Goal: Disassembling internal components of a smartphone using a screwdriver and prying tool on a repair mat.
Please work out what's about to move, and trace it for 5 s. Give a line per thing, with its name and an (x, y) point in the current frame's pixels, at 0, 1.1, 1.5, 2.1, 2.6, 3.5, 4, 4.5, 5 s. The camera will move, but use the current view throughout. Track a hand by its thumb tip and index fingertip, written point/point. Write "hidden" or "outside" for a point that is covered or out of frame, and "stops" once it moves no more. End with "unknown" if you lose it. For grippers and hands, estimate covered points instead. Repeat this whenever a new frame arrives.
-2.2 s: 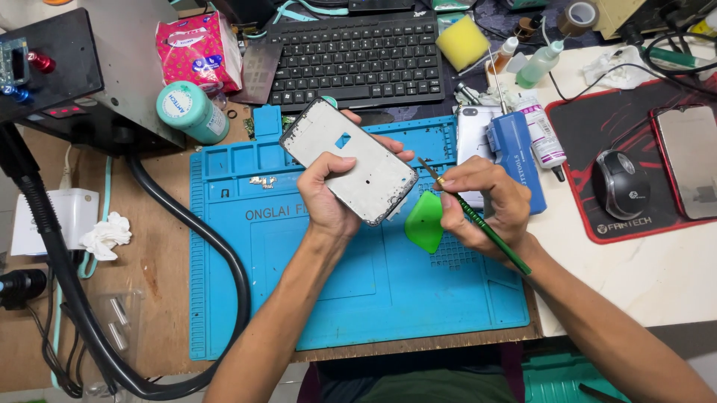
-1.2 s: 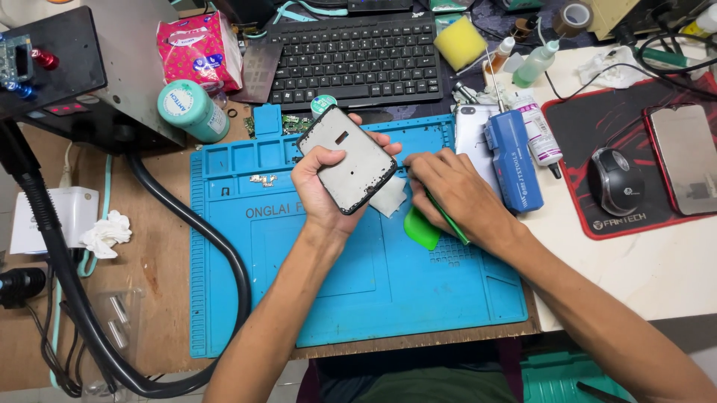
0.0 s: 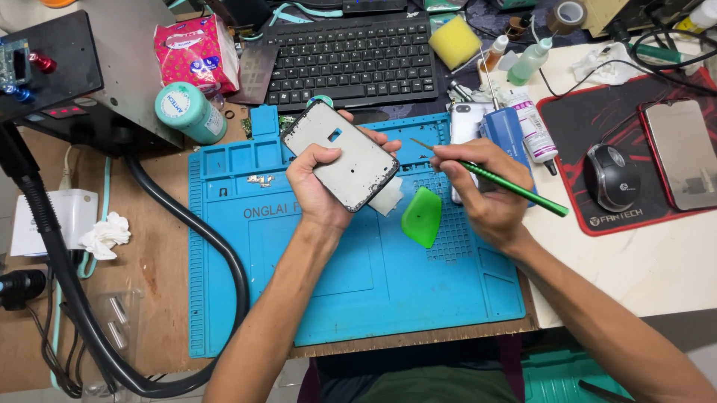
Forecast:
green-handled blade tool: (490, 177) (488, 186) (520, 164) (495, 187) (493, 182) (465, 203) (449, 211) (453, 214) (450, 205)
left hand: (335, 154)/(348, 115) (335, 157)/(353, 108) (340, 162)/(360, 114) (334, 158)/(354, 112) (333, 158)/(352, 110) (336, 156)/(356, 112) (344, 158)/(364, 118) stops
right hand: (443, 160)/(439, 151) (436, 169)/(431, 165) (471, 144)/(467, 142) (443, 176)/(438, 174) (443, 175)/(436, 171) (425, 183)/(423, 170) (419, 179)/(420, 175) (418, 179)/(415, 169) (405, 183)/(401, 151)

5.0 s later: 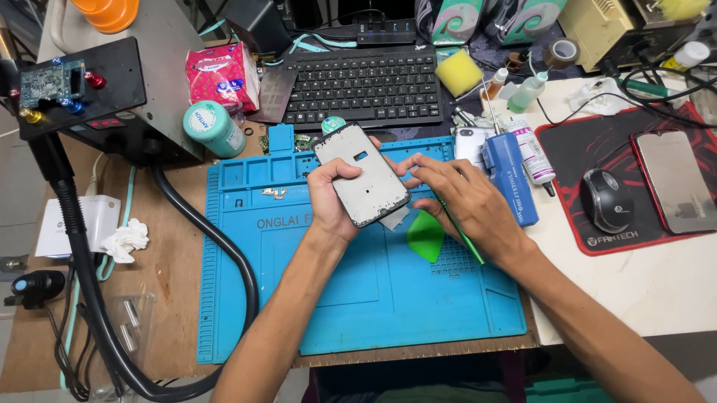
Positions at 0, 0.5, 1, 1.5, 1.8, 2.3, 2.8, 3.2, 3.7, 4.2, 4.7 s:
smartphone frame with gray backing: (361, 174) (359, 172) (360, 172) (357, 169) (360, 169) (359, 170) (363, 169) (361, 167) (380, 171) (382, 171) (366, 167)
green-handled blade tool: (454, 219) (452, 227) (451, 231) (475, 212) (482, 203) (446, 211) (435, 220) (434, 221) (473, 206) (461, 202) (480, 186)
left hand: (355, 173)/(379, 139) (351, 172)/(377, 136) (356, 171)/(380, 131) (357, 168)/(375, 132) (366, 167)/(378, 133) (368, 172)/(384, 133) (375, 181)/(384, 135) (378, 179)/(388, 129) (417, 190)/(400, 132) (423, 198)/(403, 133) (405, 163)/(390, 126)
right hand: (413, 198)/(409, 168) (412, 200)/(399, 167) (406, 205)/(393, 178) (448, 196)/(429, 153) (450, 198)/(445, 180) (415, 196)/(418, 181) (413, 205)/(411, 191) (412, 207)/(408, 195) (449, 209)/(437, 200) (414, 201)/(444, 210) (437, 181)/(467, 195)

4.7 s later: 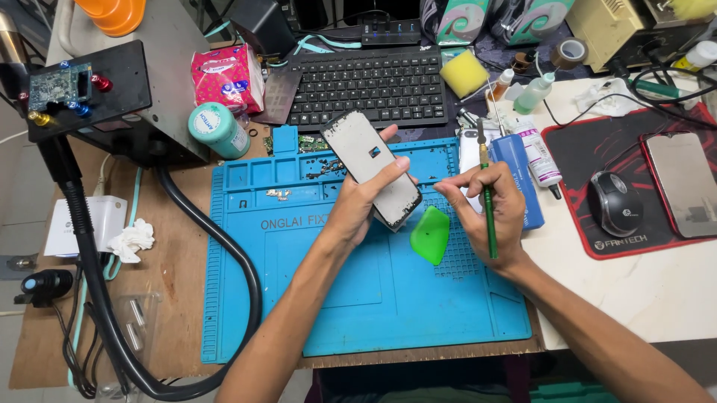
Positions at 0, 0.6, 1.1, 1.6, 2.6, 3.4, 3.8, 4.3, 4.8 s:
smartphone frame with gray backing: (371, 169) (367, 168) (372, 169) (366, 168) (350, 162) (341, 163) stops
green-handled blade tool: (486, 189) (468, 198) (468, 204) (448, 216) (444, 218) stops
left hand: (410, 166)/(395, 128) (397, 171)/(388, 124) (396, 163)/(393, 127) (401, 170)/(382, 124) (379, 149)/(395, 127) (368, 156)/(393, 136) (365, 155)/(383, 135) (364, 152)/(380, 133) (360, 155)/(385, 141)
right hand: (443, 183)/(473, 199) (433, 185)/(448, 195) (431, 204)/(452, 204) (433, 205)/(432, 191) (426, 207)/(429, 198) (427, 207)/(432, 203) (423, 213)/(423, 211) (426, 209)/(426, 204) (427, 211)/(426, 210)

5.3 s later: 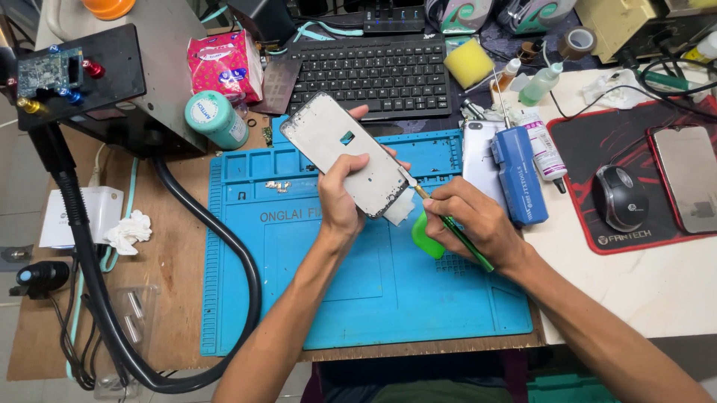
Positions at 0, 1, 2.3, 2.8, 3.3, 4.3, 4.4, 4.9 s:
smartphone frame with gray backing: (345, 154) (341, 154) (353, 160) (365, 164) (382, 174) (394, 180) (396, 183) (410, 190)
green-handled blade tool: (446, 219) (452, 220) (446, 215) (450, 215) (452, 209) (458, 210) (458, 205) (462, 201)
left hand: (371, 148)/(400, 141) (368, 151)/(385, 141) (382, 150)/(380, 139) (389, 159)/(378, 127) (416, 188)/(421, 134) (418, 190)/(425, 143) (424, 190)/(424, 154) (439, 193)/(441, 177)
right hand: (428, 209)/(430, 211) (428, 204)/(431, 200) (423, 202)/(425, 203) (425, 201)/(429, 202) (425, 193)/(432, 192) (434, 188)/(437, 191) (432, 186)/(438, 185) (437, 178)/(441, 180)

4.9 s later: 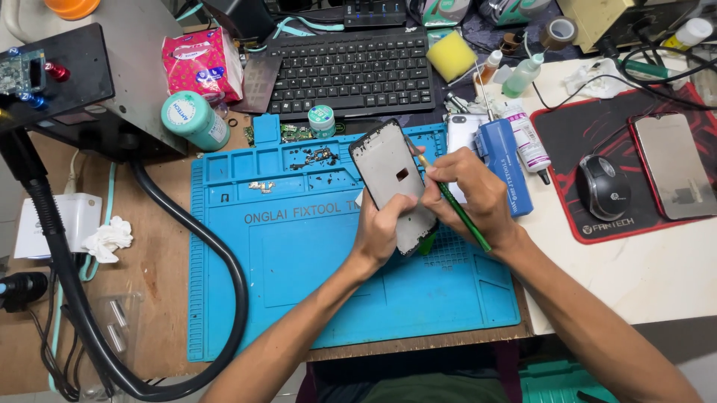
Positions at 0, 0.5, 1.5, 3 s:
smartphone frame with gray backing: (395, 187) (402, 190) (379, 178) (319, 154)
green-handled blade tool: (448, 196) (451, 186) (441, 204) (434, 212)
left hand: (424, 190)/(426, 172) (429, 204)/(433, 200) (408, 188)/(415, 143) (350, 141)/(365, 123)
right hand: (422, 174)/(427, 176) (428, 164)/(428, 167) (413, 183)/(419, 187) (412, 194)/(414, 197)

